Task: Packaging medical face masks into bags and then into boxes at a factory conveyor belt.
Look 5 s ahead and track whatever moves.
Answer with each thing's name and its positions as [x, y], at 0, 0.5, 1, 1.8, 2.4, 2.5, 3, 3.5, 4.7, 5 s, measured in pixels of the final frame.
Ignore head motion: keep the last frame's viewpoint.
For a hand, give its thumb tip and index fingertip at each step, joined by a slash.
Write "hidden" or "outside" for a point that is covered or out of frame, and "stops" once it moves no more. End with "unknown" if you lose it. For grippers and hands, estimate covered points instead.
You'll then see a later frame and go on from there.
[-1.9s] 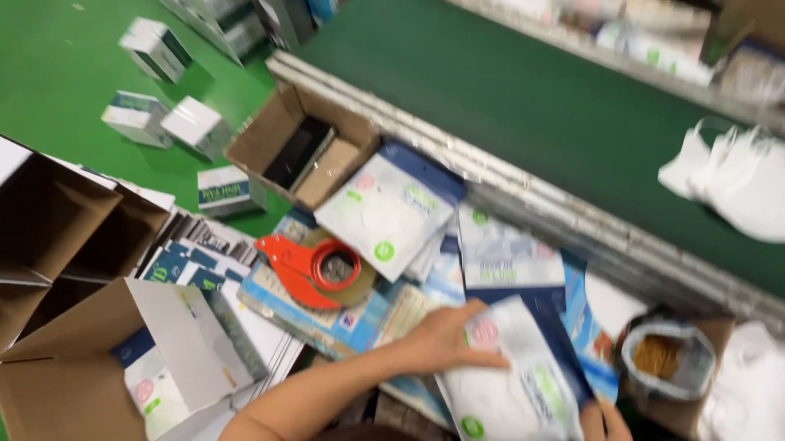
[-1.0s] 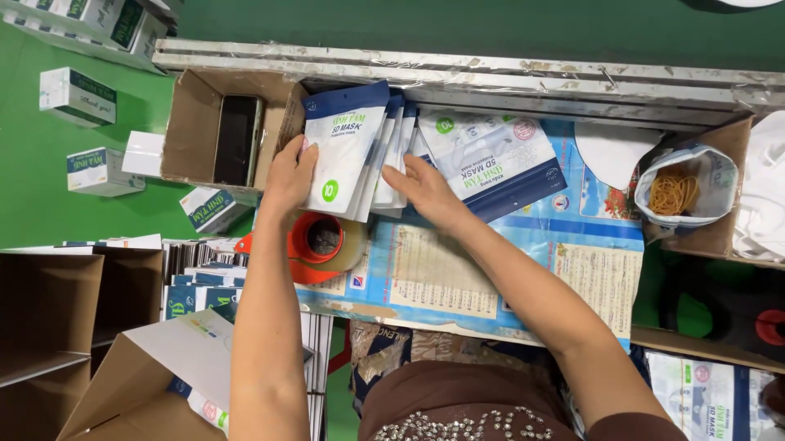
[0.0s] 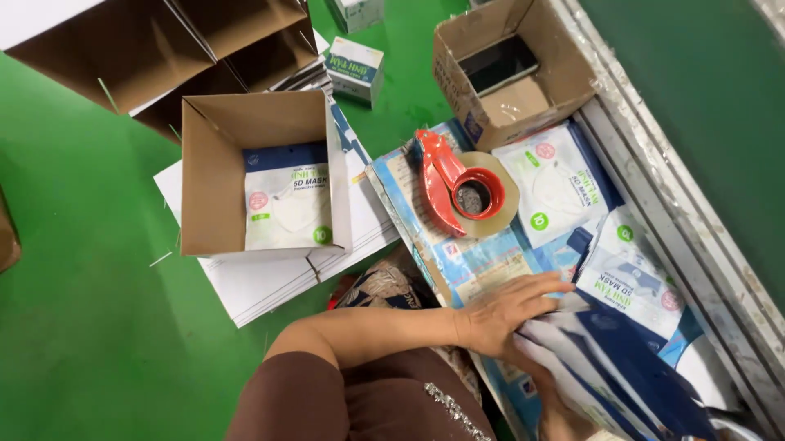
stack of filled mask bags: [607, 367] [296, 143] [221, 165] hidden hidden hidden hidden [277, 217] stops
bunch of white face masks: outside outside outside outside outside outside [591, 373] [575, 379] outside [662, 437]
white and navy mask bag: [632, 279] [632, 279] [632, 279] [632, 279] [632, 279] [632, 279] [632, 279] [632, 279] [623, 302] [626, 299]
left hand: [534, 371]/[564, 305] [222, 165]/[259, 145] [186, 152]/[197, 136] unknown
right hand: [529, 373]/[573, 345] [515, 339]/[522, 316] [515, 340]/[519, 324] [653, 305]/[729, 287] outside outside [547, 381]/[589, 351] [542, 364]/[554, 354] [621, 414]/[627, 404] [608, 407]/[626, 403]

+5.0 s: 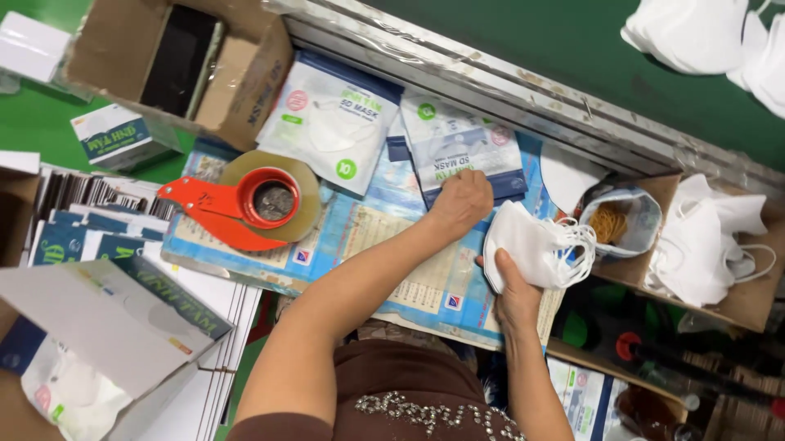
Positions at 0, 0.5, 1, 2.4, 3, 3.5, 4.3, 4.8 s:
bunch of white face masks: [536, 247] [535, 252] [516, 215] hidden hidden hidden hidden hidden
white and navy mask bag: [464, 149] [453, 158] [440, 166] [466, 241] [483, 287] [472, 281] [482, 297] [484, 287]
left hand: [477, 197]/[474, 191] [467, 208]/[464, 202] [458, 214]/[458, 207] [524, 291]/[527, 255] [513, 291]/[512, 275] [514, 283]/[505, 263] [503, 304]/[499, 277] [501, 273]/[501, 251]
right hand: [500, 253]/[514, 234] [502, 255]/[518, 230] [486, 222]/[494, 198] [499, 277]/[503, 244] [538, 260]/[535, 240] unknown

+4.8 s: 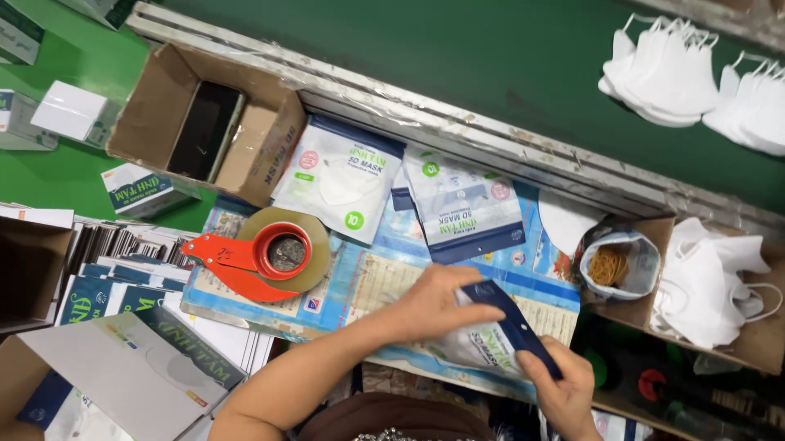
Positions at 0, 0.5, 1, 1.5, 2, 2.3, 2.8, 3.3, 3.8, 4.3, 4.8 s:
white and navy mask bag: [485, 333] [358, 181] [343, 184] stops
bunch of white face masks: [660, 74] [660, 74] [669, 70] [462, 299] [466, 308] [471, 354] [495, 380] [520, 318] [558, 293] [533, 278] [551, 360]
white and navy mask bag: [464, 206] [464, 206] [464, 206] [464, 206] [464, 206] [464, 206] [464, 206] [464, 206] [460, 212] [467, 236] [488, 284]
left hand: [495, 320]/[495, 299] [358, 181]/[324, 138] [381, 175]/[364, 134] [456, 310]/[459, 270] [463, 348]/[468, 314] [466, 357]/[482, 334] [470, 363]/[496, 350] [487, 297]/[502, 282] [487, 260]/[485, 252] [494, 263]/[495, 257] [504, 321]/[504, 300]
right hand: [522, 355]/[527, 351] [503, 163]/[544, 111] [641, 100]/[663, 70] [465, 334]/[477, 278] [463, 348]/[483, 304] [471, 348]/[491, 309] [495, 362]/[495, 338] [514, 324]/[516, 298] [525, 294]/[529, 284] [504, 283]/[512, 264] [498, 321]/[500, 303]

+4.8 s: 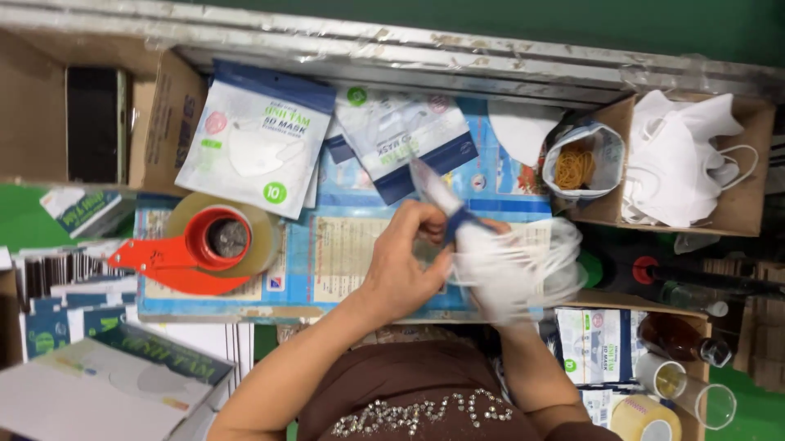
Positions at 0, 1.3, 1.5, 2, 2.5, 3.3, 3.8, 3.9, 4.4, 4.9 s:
white and navy mask bag: [438, 206] [471, 286] [463, 264] [270, 108] [240, 141] [250, 143] stops
bunch of white face masks: outside outside outside outside outside [372, 203] [459, 240] [430, 237] [447, 300] [510, 194]
left hand: [447, 242]/[440, 221] [451, 273]/[440, 272] [433, 253]/[422, 248] [250, 147]/[173, 93] [305, 163]/[279, 128] [383, 193]/[371, 155] [374, 283]/[396, 211] [398, 301]/[401, 244] [433, 302]/[450, 281] [422, 179]/[424, 168]
right hand: [456, 241]/[455, 222] [491, 288]/[493, 275] [504, 289]/[506, 276] [428, 245]/[430, 206] [397, 69]/outside [405, 204]/[397, 142] [457, 279]/[455, 250] [442, 272]/[444, 244] [436, 278]/[437, 236] [477, 201]/[474, 185]

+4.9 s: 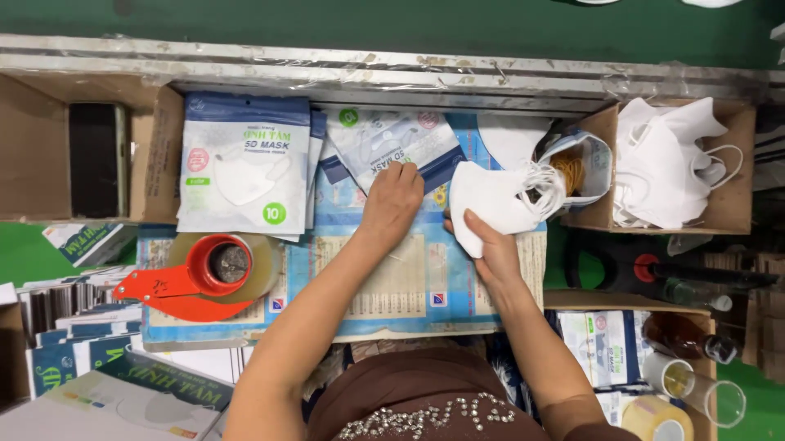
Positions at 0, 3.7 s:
white and navy mask bag: [395, 147] [445, 236]
left hand: [413, 192]/[415, 181] [389, 264]/[365, 225]
right hand: [468, 212]/[465, 196] [543, 223]/[536, 209]

